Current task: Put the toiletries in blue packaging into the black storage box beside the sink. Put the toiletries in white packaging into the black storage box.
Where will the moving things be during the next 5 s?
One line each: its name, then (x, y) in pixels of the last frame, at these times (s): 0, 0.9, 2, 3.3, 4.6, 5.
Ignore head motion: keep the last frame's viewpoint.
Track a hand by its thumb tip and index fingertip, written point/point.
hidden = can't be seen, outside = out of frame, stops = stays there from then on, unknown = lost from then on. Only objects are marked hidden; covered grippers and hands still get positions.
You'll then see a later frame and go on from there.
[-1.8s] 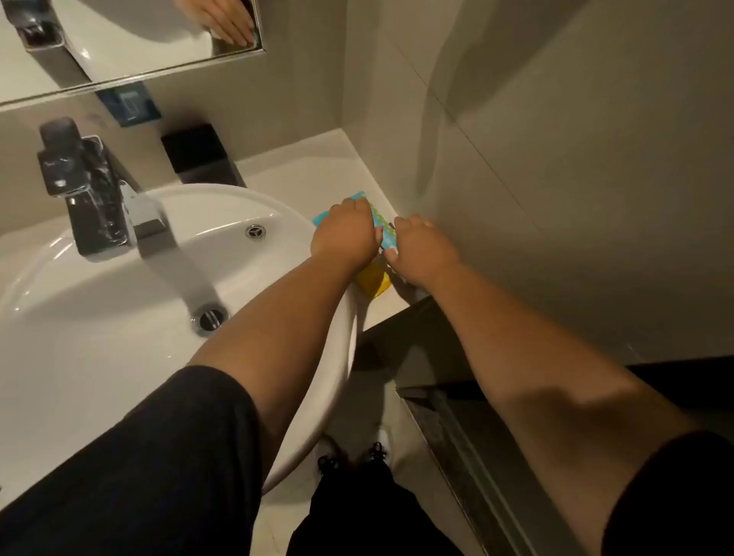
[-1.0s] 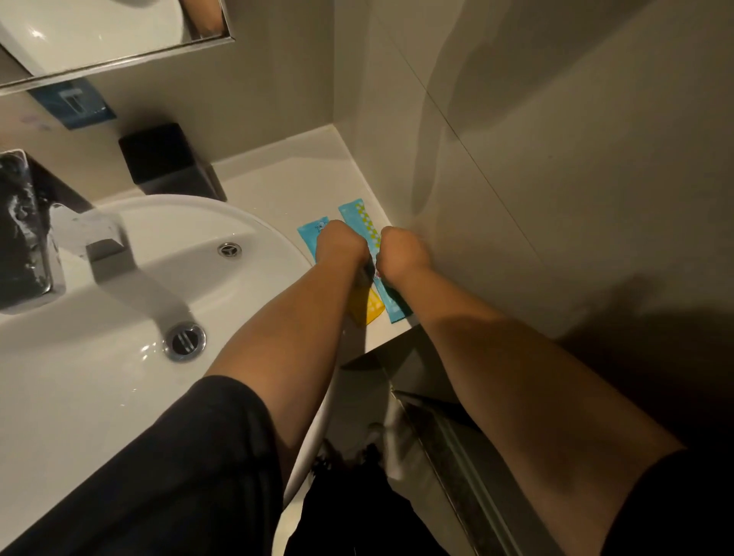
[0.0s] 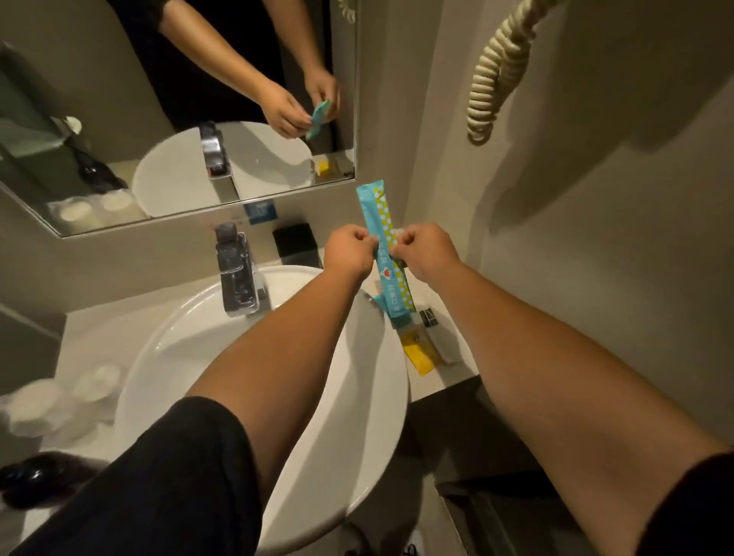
long blue toiletry packet with green dots: (385, 251) (288, 180) (294, 227) (299, 219) (296, 212) (296, 212)
left hand: (374, 237)/(375, 243) (276, 180)/(278, 181) (287, 231)/(292, 237) (284, 227)/(283, 229) (420, 296)/(405, 285) (427, 311)/(418, 306)
right hand: (393, 253)/(398, 255) (295, 186)/(301, 194) (305, 233)/(309, 243) (308, 225)/(314, 232) (433, 307)/(440, 288) (444, 325)/(446, 319)

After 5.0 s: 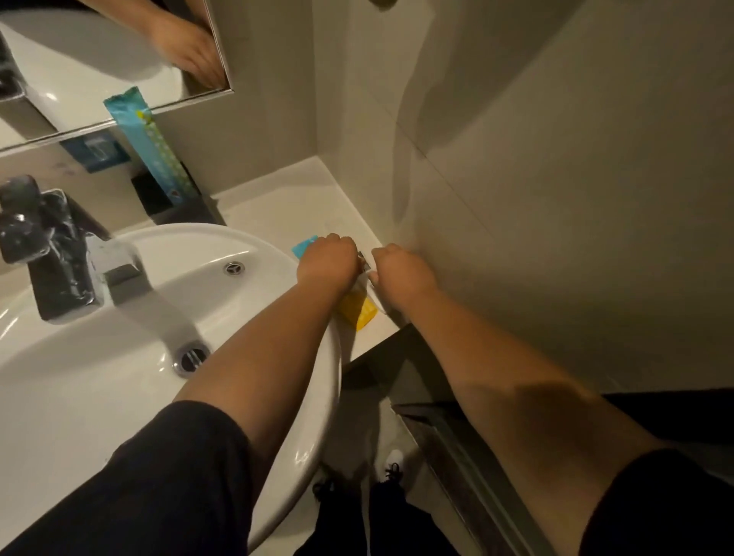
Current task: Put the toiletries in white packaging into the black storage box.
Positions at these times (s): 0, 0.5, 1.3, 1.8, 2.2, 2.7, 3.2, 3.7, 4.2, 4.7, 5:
long white toiletry packet with black label: (364, 264) (367, 257) (364, 237) (299, 201) (218, 195) (143, 143) (120, 96) (139, 138) (159, 158) stops
left hand: (353, 256)/(343, 251) (350, 272)/(342, 260) (350, 237)/(353, 244) (292, 195)/(295, 199) (221, 189)/(227, 191) (141, 154)/(151, 153) (104, 105)/(113, 105) (126, 150)/(133, 149) (145, 177)/(156, 179) (145, 179)/(154, 184) (143, 181)/(153, 184)
right hand: (374, 270)/(377, 261) (379, 269)/(375, 270) (368, 254)/(367, 253) (313, 206)/(313, 214) (251, 206)/(254, 216) (177, 169)/(189, 178) (141, 121)/(151, 131) (160, 159)/(168, 167) (183, 187)/(197, 191) (181, 184)/(191, 192) (180, 185)/(191, 192)

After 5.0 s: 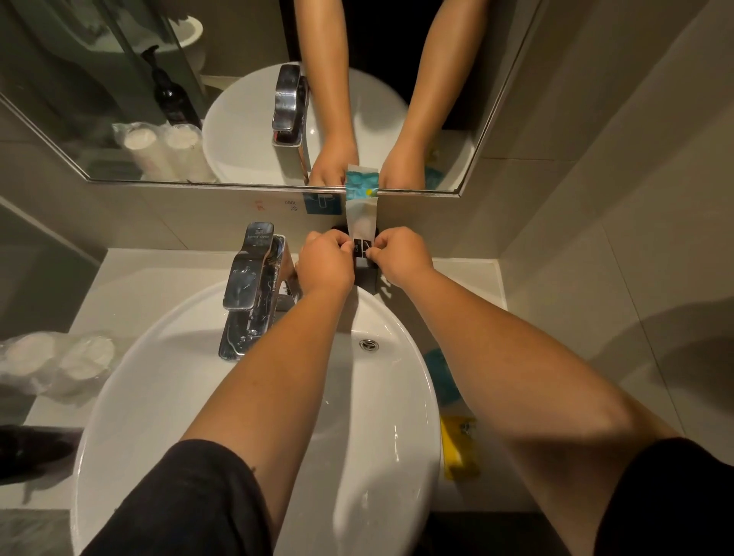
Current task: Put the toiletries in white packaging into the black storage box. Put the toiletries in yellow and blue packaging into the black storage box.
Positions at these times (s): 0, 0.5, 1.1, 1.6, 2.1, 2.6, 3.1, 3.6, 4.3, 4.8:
small yellow sachet: (460, 446) (460, 446) (460, 446) (456, 441) (455, 413) (442, 373) (440, 371) (431, 308) (358, 241) (350, 253)
small blue sachet: (442, 376) (442, 376) (442, 376) (442, 376) (442, 376) (432, 352) (422, 327) (412, 302) (344, 233) (348, 236)
left hand: (341, 237)/(346, 240) (355, 247)/(343, 241) (377, 326)/(375, 287) (374, 328)/(370, 290) (372, 326)/(367, 291) (375, 328)/(369, 291) (374, 327)/(366, 292) (376, 327)/(370, 289) (373, 328)/(366, 297) (373, 329)/(364, 297)
right hand: (366, 250)/(372, 262) (381, 241)/(385, 236) (478, 348)/(483, 332) (460, 439)/(478, 435) (460, 412)/(464, 407) (445, 370)/(454, 371) (443, 370)/(455, 354) (433, 308)/(433, 297) (363, 236)/(362, 227) (357, 251)/(362, 239)

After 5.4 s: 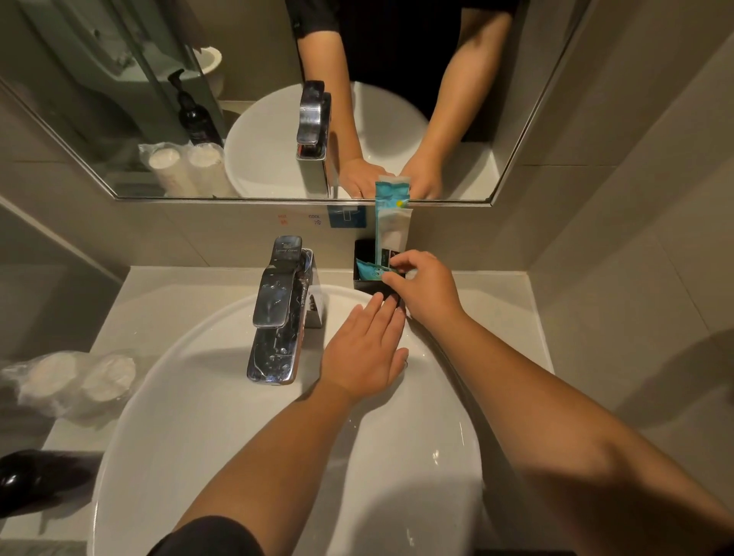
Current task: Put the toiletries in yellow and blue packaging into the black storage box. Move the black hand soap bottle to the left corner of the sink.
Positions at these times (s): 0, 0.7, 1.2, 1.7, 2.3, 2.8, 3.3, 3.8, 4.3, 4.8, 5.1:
left hand: (401, 348)/(390, 314) (402, 345)/(392, 311) (410, 343)/(401, 299) (412, 397)/(401, 357) (409, 486)/(392, 424) outside outside outside outside outside outside
right hand: (385, 272)/(389, 260) (444, 308)/(444, 300) (482, 358)/(487, 333) (463, 413)/(480, 375) (444, 499)/(466, 442) outside outside outside outside/(18, 508) (26, 513)/(44, 457) (25, 508)/(35, 457)

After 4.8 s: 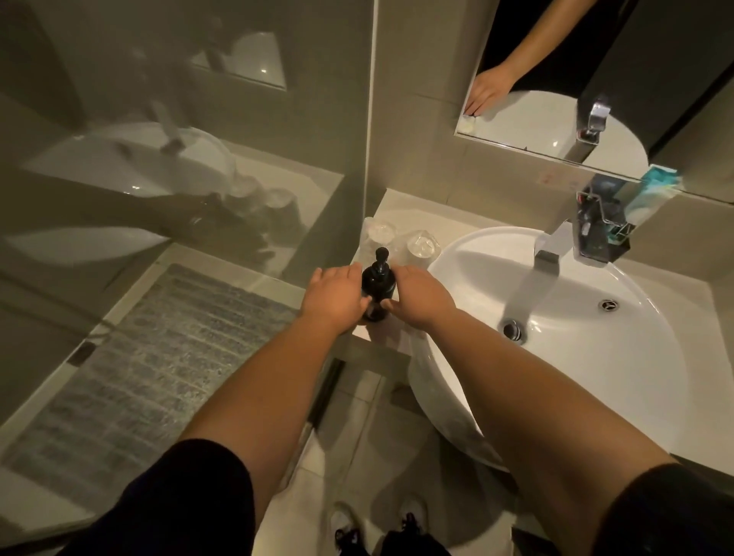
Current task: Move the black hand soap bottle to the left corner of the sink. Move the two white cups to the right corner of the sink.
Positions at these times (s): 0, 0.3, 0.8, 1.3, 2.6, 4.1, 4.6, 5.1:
black pump soap bottle: (378, 287) (380, 284) (384, 260) (426, 198) (454, 182) stops
left hand: (368, 293)/(358, 264) (370, 291)/(365, 268) (375, 269)/(372, 243) (418, 204)/(419, 174) (447, 186)/(445, 171) (443, 184)/(438, 163) (451, 199)/(444, 176) (440, 250)/(422, 241)
right hand: (382, 301)/(389, 276) (383, 298)/(384, 274) (391, 278)/(390, 252) (430, 220)/(431, 191) (455, 196)/(457, 182) (455, 194)/(474, 175) (468, 212)/(477, 195) (464, 249)/(466, 230)

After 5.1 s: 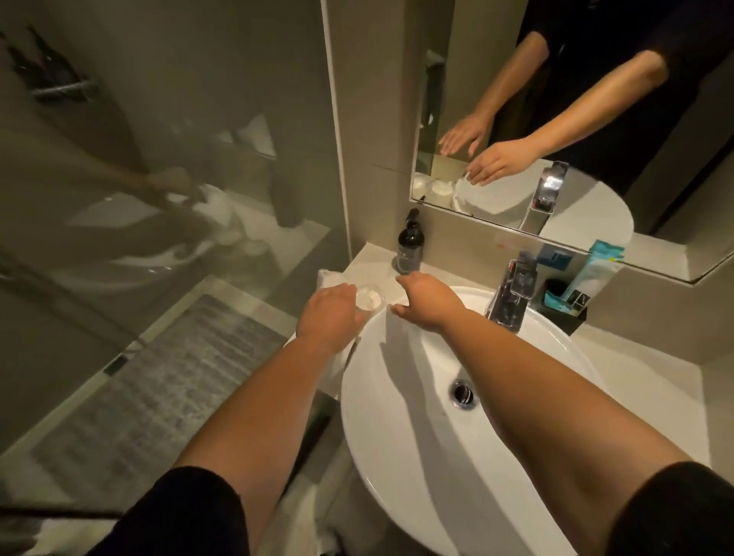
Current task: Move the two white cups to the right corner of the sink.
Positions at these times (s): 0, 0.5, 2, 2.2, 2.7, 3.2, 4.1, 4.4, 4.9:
white cup in plastic wrap: (368, 302) (368, 303) (370, 259) (368, 262) (378, 323) (516, 395) (658, 367) (653, 342) (625, 331)
left hand: (364, 305)/(353, 296) (362, 318)/(353, 312) (358, 269)/(354, 262) (353, 273)/(351, 262) (357, 329)/(359, 318) (506, 409)/(502, 391) (660, 376)/(649, 357) (653, 344)/(643, 330) (621, 328)/(613, 324)
right hand: (391, 306)/(400, 288) (377, 318)/(384, 299) (377, 269)/(377, 255) (369, 274)/(372, 257) (366, 341)/(381, 320) (510, 422)/(522, 403) (677, 393)/(683, 365) (663, 357)/(672, 336) (630, 342)/(641, 324)

